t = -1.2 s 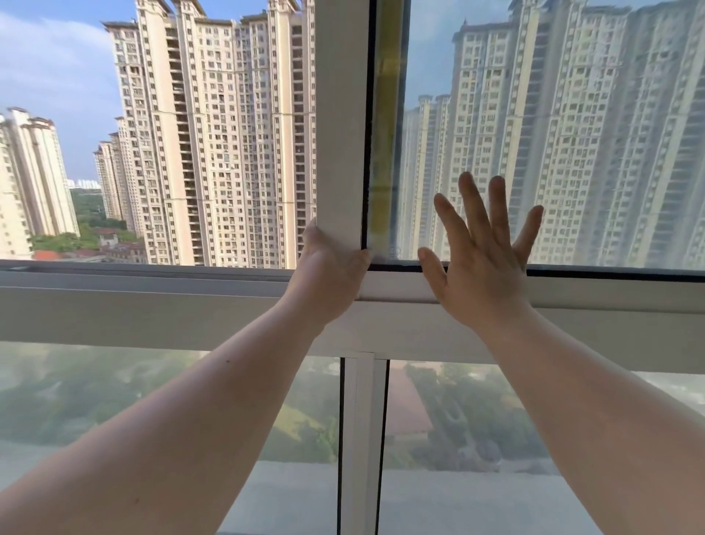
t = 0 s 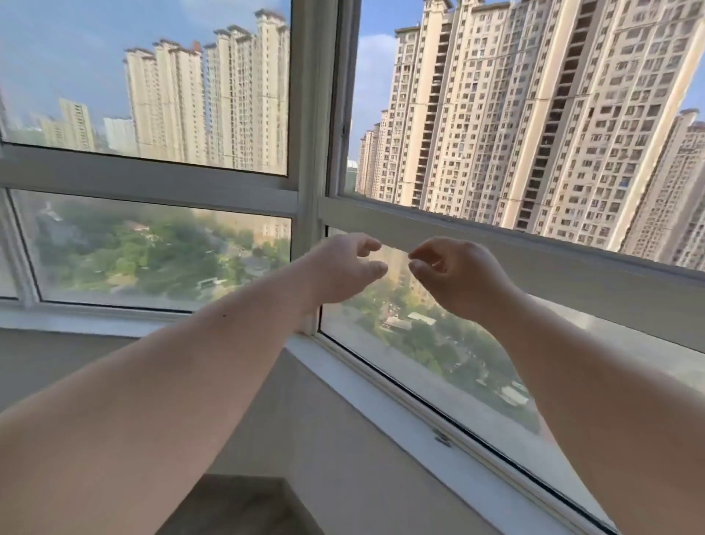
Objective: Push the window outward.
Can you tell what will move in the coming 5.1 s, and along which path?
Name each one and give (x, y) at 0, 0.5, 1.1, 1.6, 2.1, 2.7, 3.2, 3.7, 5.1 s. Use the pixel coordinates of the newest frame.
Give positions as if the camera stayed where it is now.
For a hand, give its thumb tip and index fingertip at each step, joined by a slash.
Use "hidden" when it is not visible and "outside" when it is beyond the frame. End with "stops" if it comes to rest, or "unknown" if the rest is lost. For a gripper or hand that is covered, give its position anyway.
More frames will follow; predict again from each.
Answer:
left hand: (385, 265)/(379, 246) outside outside outside outside outside outside outside outside
right hand: (410, 258)/(405, 256) (7, 249)/(18, 246) outside outside outside outside outside outside outside

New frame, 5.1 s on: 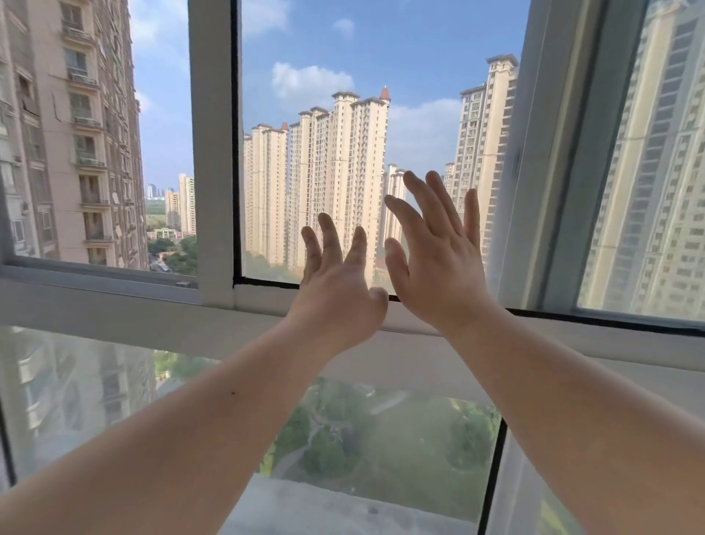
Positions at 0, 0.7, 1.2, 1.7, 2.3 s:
sliding window sash with white frame: (468, 163) (577, 168) (668, 174) outside outside
left hand: (374, 283)/(359, 221) (401, 241)/(368, 234) (486, 249)/(445, 236) (543, 254)/(495, 235) (568, 255)/(518, 241)
right hand: (398, 235)/(393, 197) (460, 256)/(473, 207) (551, 262)/(570, 214) (621, 271)/(635, 221) (643, 273)/(658, 222)

